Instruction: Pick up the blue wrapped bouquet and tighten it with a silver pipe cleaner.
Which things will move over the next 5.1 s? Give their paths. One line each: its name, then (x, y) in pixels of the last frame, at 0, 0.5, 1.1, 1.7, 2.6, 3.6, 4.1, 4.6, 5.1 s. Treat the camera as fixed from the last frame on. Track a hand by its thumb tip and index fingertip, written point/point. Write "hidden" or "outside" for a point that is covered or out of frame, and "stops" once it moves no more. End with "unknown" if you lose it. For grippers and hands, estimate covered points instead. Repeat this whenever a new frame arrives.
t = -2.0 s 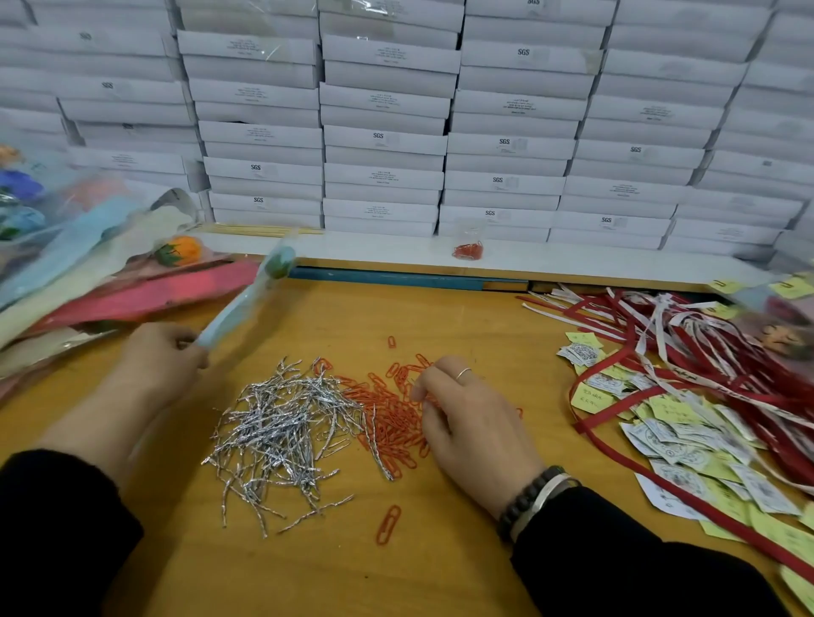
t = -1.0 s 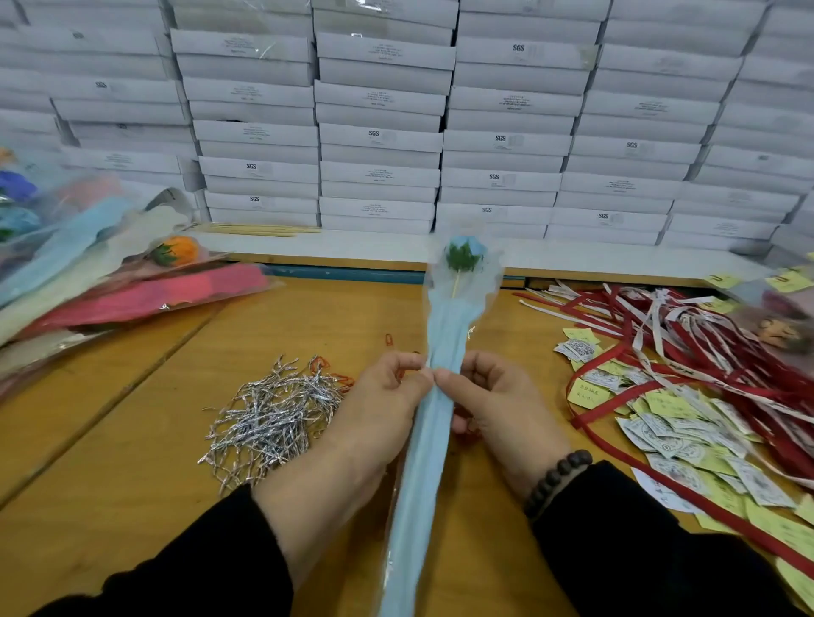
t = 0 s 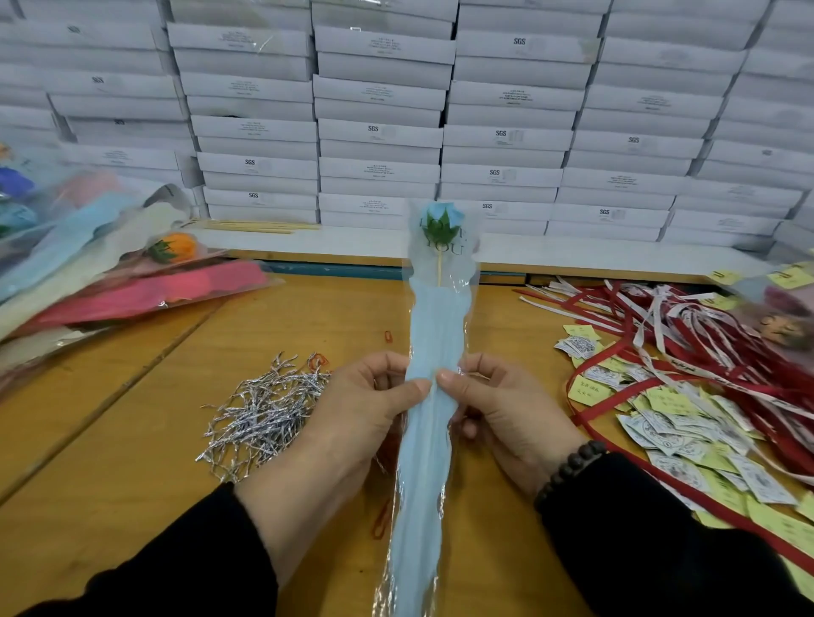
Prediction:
left hand: (430, 384)/(431, 375) (430, 373)/(430, 375) (427, 378)/(433, 382) (431, 381)/(436, 387) (422, 370)/(434, 376) (428, 382)/(428, 386) (433, 384)/(432, 380) stops
right hand: (429, 377)/(435, 376) (434, 373)/(432, 361) (432, 379)/(434, 359) (430, 381)/(432, 366) (435, 378)/(437, 368) (428, 388)/(433, 378) (426, 383)/(434, 374) (425, 378)/(432, 374) (429, 373)/(440, 372)

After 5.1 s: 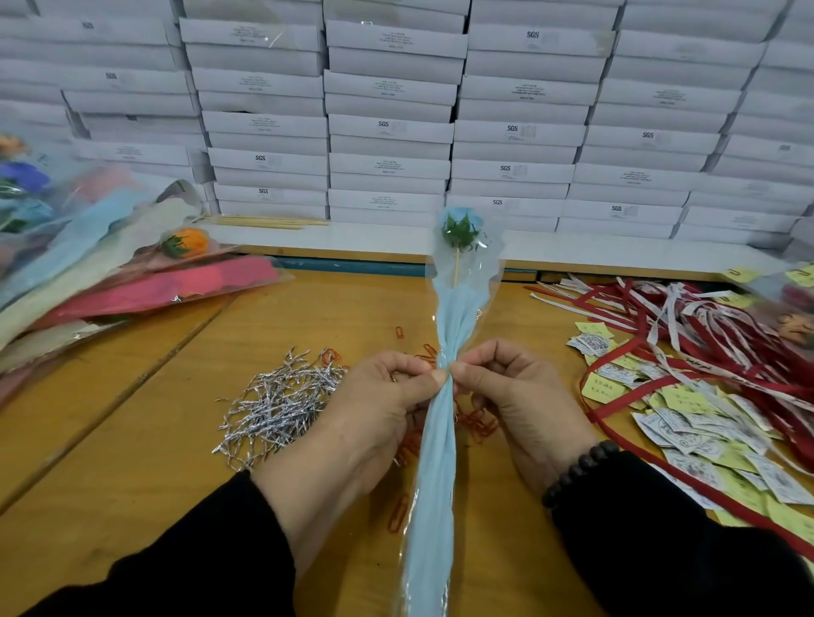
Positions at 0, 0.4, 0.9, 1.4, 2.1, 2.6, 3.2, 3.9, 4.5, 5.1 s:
blue wrapped rose bouquet: (440, 399) (438, 398) (391, 390) (386, 389) (386, 391) (390, 389) (424, 403) (424, 408) (426, 401) (424, 400)
silver pipe cleaner tie: hidden hidden hidden hidden (417, 402) (436, 373) (416, 345) (421, 363) (428, 364) (439, 369)
left hand: (451, 374)/(439, 369) (462, 376)/(448, 377) (415, 354)/(403, 353) (407, 345)/(395, 347) (405, 340)/(391, 339) (406, 344)/(395, 343) (437, 365)/(428, 369) (436, 361)/(441, 369) (440, 361)/(447, 368) (437, 361)/(433, 363)
right hand: (444, 369)/(455, 367) (447, 371)/(460, 367) (415, 405)/(415, 410) (393, 424)/(398, 418) (430, 398)/(419, 406) (438, 385)/(440, 399) (430, 366)/(431, 364) (439, 369)/(444, 368) (443, 372)/(445, 372) (441, 369)/(440, 368)

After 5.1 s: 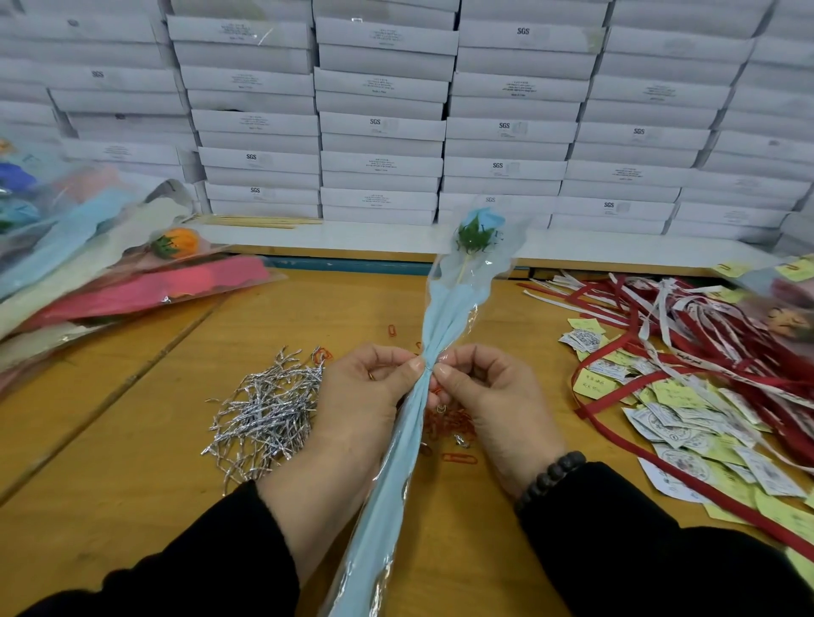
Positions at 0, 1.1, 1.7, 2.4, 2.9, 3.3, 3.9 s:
left hand: (428, 359)/(424, 361) (431, 356)/(441, 370) (428, 351)/(439, 370) (431, 354)/(441, 366) (418, 345)/(429, 367) (425, 349)/(430, 358) (430, 350)/(433, 362)
right hand: (431, 367)/(431, 366) (437, 357)/(432, 382) (443, 360)/(437, 364) (432, 369)/(432, 364) (421, 370)/(419, 361) (427, 370)/(436, 362) (410, 390)/(422, 385)

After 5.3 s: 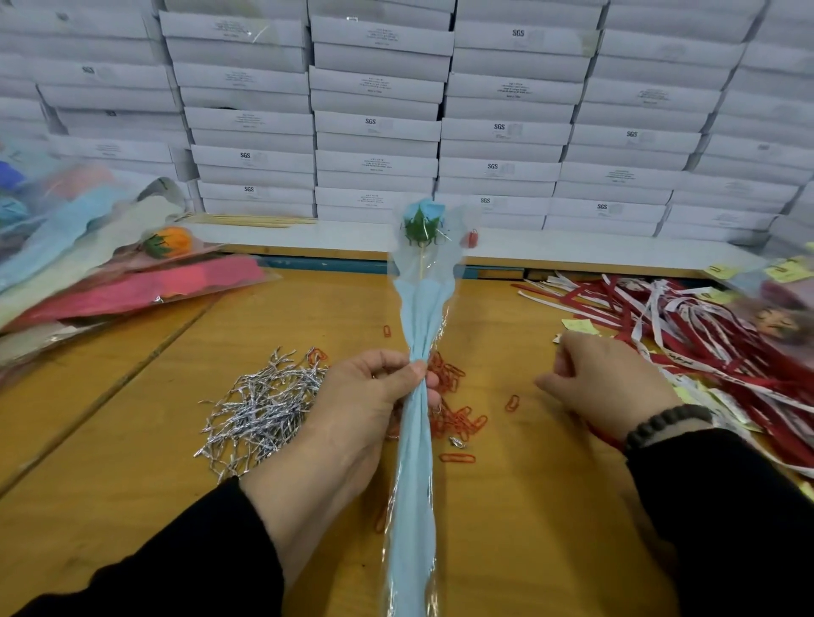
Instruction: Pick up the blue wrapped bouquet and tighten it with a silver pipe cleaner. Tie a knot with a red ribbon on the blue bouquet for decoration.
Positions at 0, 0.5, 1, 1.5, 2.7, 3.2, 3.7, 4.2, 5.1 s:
blue wrapped rose bouquet: (416, 394) (416, 393) (425, 394) (439, 401) (449, 409) (436, 415) (425, 432) (421, 450) (422, 456)
silver pipe cleaner tie: hidden hidden hidden hidden (447, 389) (435, 403) hidden hidden hidden
red ribbon: (610, 440) (614, 427) (563, 446) (525, 452) (422, 366) (416, 376) (414, 394) (412, 407) (454, 429)
left hand: (428, 365)/(431, 364) (425, 366)/(427, 361) (432, 368)/(431, 360) (452, 378)/(419, 365) (356, 314)/(381, 318) (419, 349)/(422, 358) (427, 375)/(427, 387) (424, 382)/(429, 400) (422, 392)/(429, 394)
right hand: (529, 370)/(552, 373) (557, 371)/(559, 382) (488, 349)/(487, 352) (447, 354)/(442, 378) (441, 375)/(450, 369) (428, 383)/(431, 378) (412, 403)/(421, 400) (420, 414)/(414, 392) (496, 388)/(499, 395)

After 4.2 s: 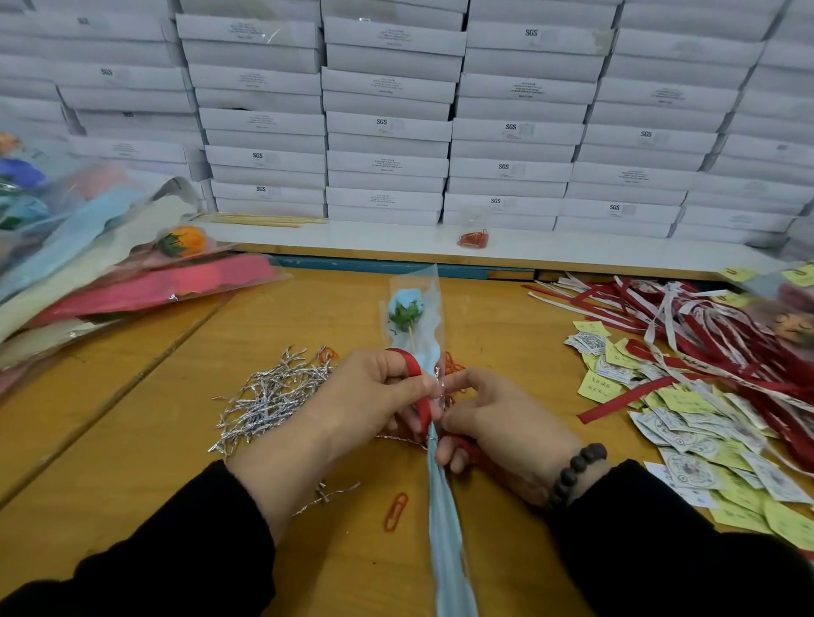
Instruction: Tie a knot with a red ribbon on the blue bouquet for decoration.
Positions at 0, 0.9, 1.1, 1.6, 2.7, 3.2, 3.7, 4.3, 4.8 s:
red ribbon: (424, 407) (465, 430) (460, 423) (427, 401) (433, 388) (433, 397) (435, 402) (439, 406) (441, 425)
left hand: (435, 382)/(439, 400) (433, 393)/(439, 395) (436, 401)/(448, 349) (444, 411)/(453, 288) (441, 372)/(428, 377) (435, 362)/(418, 392) (441, 389)/(426, 418) (432, 389)/(405, 415) (415, 437)/(379, 442)
right hand: (431, 415)/(425, 392) (507, 390)/(510, 397) (495, 351)/(483, 356) (424, 373)/(422, 366) (452, 350)/(449, 362) (446, 385)/(432, 366) (432, 395)/(401, 358) (473, 364)/(509, 387) (548, 420)/(581, 424)

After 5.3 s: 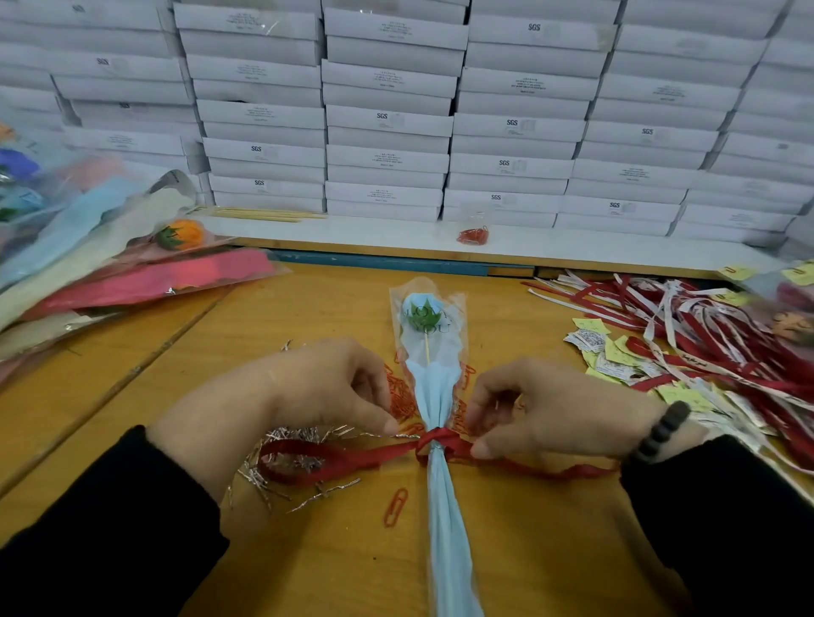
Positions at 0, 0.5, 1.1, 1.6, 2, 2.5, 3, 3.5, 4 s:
blue wrapped rose bouquet: (438, 454) (438, 454) (438, 454) (438, 454) (431, 435) (423, 438) (420, 447) (412, 442) (424, 442)
red ribbon: (439, 440) (436, 441) (443, 443) (441, 436) (428, 416) (426, 410) (424, 416) (424, 408) (426, 405)
left hand: (408, 427)/(393, 415) (408, 442)/(408, 436) (379, 433)/(380, 436) (382, 423)/(404, 444) (399, 351)/(405, 361) (437, 354)/(441, 391) (442, 375)/(413, 427) (437, 380)/(410, 418) (444, 394)/(422, 411)
right hand: (459, 449)/(458, 426) (457, 452)/(468, 448) (495, 465)/(512, 458) (484, 438)/(494, 439) (438, 445)/(448, 469) (421, 459)/(436, 484) (454, 412)/(442, 432) (453, 407)/(424, 387) (439, 401)/(418, 371)

